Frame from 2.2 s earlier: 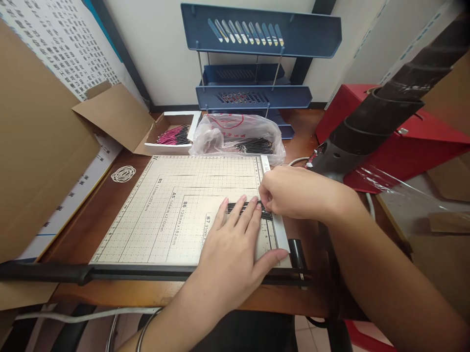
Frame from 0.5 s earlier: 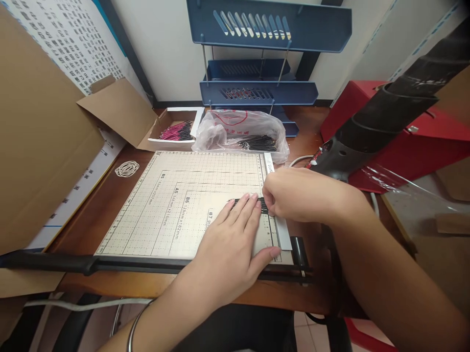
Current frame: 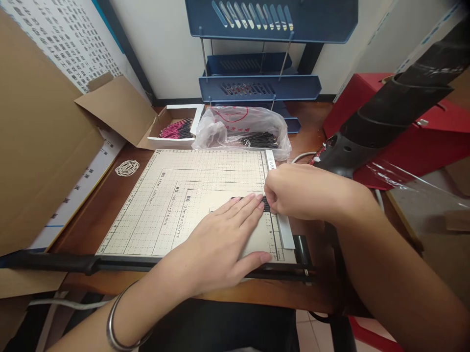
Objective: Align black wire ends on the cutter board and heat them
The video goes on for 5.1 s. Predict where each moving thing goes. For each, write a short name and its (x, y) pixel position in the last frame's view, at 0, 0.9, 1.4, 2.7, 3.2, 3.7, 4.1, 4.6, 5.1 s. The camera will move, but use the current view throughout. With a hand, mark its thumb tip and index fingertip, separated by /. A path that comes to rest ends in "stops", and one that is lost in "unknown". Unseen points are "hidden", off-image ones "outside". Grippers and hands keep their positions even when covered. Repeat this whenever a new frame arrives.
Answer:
bundle of short black wires: (263, 203) (263, 204) (267, 204) (267, 204) (267, 203) (257, 203) (241, 201) (265, 205) (261, 206)
left hand: (272, 257)/(265, 206) (273, 252)/(259, 197) unknown
right hand: (281, 201)/(281, 207) (286, 193)/(285, 202) (281, 189)/(278, 197) (287, 189)/(287, 197) (278, 188)/(279, 195) (282, 187)/(281, 195) (282, 188)/(282, 196) (277, 191)/(279, 199) (268, 192)/(276, 203)

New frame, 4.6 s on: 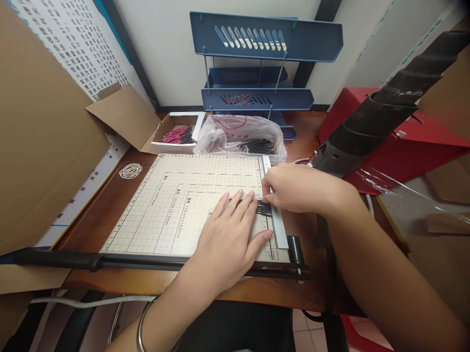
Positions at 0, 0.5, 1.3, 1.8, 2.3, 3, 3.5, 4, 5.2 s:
bundle of short black wires: (261, 207) (258, 208) (258, 209) (261, 207) (251, 208) (249, 206) (250, 204) (250, 203) (256, 205)
left hand: (272, 232)/(258, 199) (276, 239)/(260, 202) (277, 240)/(259, 202) (277, 242)/(262, 203) (275, 249)/(261, 213) (274, 253)/(262, 214) (278, 248)/(262, 210) (278, 247)/(263, 210) (248, 200)/(250, 199)
right hand: (272, 194)/(275, 202) (264, 195)/(272, 206) (264, 195)/(273, 205) (275, 202)/(281, 209) (277, 204)/(278, 208) (276, 202)/(268, 207) (273, 193)/(268, 196) (279, 194)/(276, 203) (276, 192)/(274, 202)

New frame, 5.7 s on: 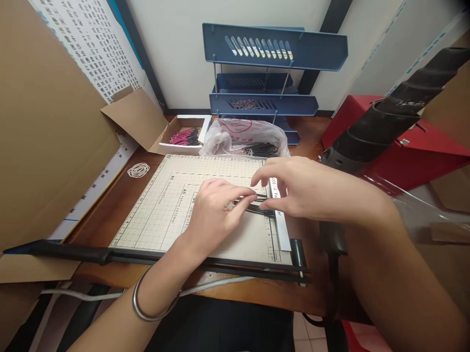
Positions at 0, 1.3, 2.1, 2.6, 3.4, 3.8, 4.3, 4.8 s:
left hand: (253, 196)/(255, 199) (250, 207)/(254, 210) (245, 197)/(246, 198) (239, 191)/(242, 188) (244, 204)/(245, 205) (259, 217)/(257, 211) (277, 243)/(263, 207) (277, 247)/(264, 213)
right hand: (264, 200)/(255, 193) (265, 201)/(270, 213) (268, 192)/(274, 200) (270, 190)/(271, 199) (278, 197)/(270, 205) (276, 200)/(267, 205) (277, 202)/(267, 202) (277, 207)/(276, 210)

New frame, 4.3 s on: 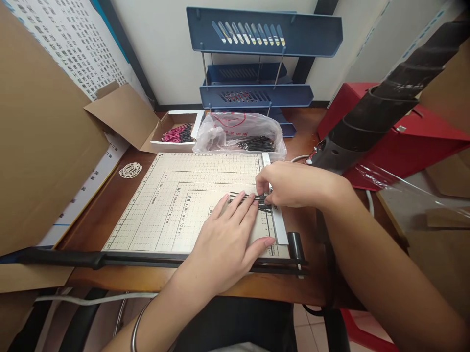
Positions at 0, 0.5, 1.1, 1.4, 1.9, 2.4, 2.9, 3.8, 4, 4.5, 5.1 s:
bundle of short black wires: (253, 201) (249, 201) (249, 201) (248, 202) (247, 203) (247, 202) (247, 203) hidden hidden (243, 207) (243, 207)
pair of thin black wires: hidden hidden hidden hidden hidden hidden (244, 197) (211, 195) (210, 195) (203, 187) (203, 183)
left hand: (274, 238)/(260, 202) (274, 242)/(261, 208) (242, 219)/(239, 206) (227, 208)/(229, 212) (226, 208)/(228, 213) (229, 206)/(229, 212) (223, 199)/(223, 205) (205, 180)/(211, 190) (206, 179)/(212, 185) (189, 173)/(197, 177) (182, 170)/(190, 173)
right hand: (274, 197)/(264, 196) (274, 201)/(272, 204) (273, 195)/(272, 203) (272, 199)/(273, 207) (270, 197)/(265, 198) (272, 197)/(269, 203) (267, 197)/(267, 204) (229, 222)/(225, 224) (228, 221)/(223, 224) (219, 208)/(223, 212) (218, 192)/(228, 201)

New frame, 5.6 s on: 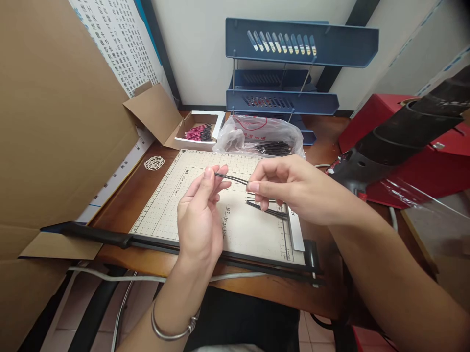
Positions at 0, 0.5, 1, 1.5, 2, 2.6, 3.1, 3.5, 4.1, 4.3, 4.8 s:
bundle of short black wires: (267, 208) (267, 208) (270, 201) (271, 202) (275, 204) (276, 204) (274, 206) (275, 207) (271, 204) stops
pair of thin black wires: (232, 179) (260, 187) hidden hidden hidden hidden hidden hidden hidden hidden hidden
left hand: (213, 165)/(219, 167) (252, 207)/(250, 190) (268, 219)/(256, 193) (271, 215)/(261, 191) (274, 220)/(267, 195) (276, 220)/(269, 196) (263, 196)/(263, 196) (260, 196)/(259, 199) (252, 196)/(253, 202) (253, 197)/(254, 202) (245, 200)/(244, 188)
right hand: (247, 186)/(254, 197) (280, 189)/(276, 192) (289, 191)/(279, 196) (292, 190)/(285, 198) (291, 191)/(284, 199) (293, 189)/(286, 198) (288, 188)/(281, 198) (278, 194)/(276, 203) (274, 187)/(276, 196) (275, 188)/(277, 195) (286, 189)/(283, 198)

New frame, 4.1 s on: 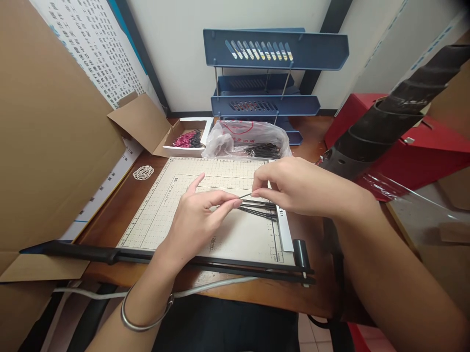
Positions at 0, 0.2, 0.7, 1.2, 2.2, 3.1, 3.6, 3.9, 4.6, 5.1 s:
left hand: (239, 201)/(241, 206) (239, 202)/(241, 207) (234, 205)/(232, 193) (244, 209)/(245, 196) (286, 248)/(269, 212) (281, 246)/(261, 211) (273, 238)/(260, 203) (260, 200)/(259, 202) (264, 204)/(259, 202) (263, 206)/(258, 202)
right hand: (259, 191)/(262, 198) (261, 191)/(263, 198) (272, 191)/(271, 200) (274, 195)/(269, 202) (278, 198)/(268, 205) (276, 199)/(272, 207) unknown

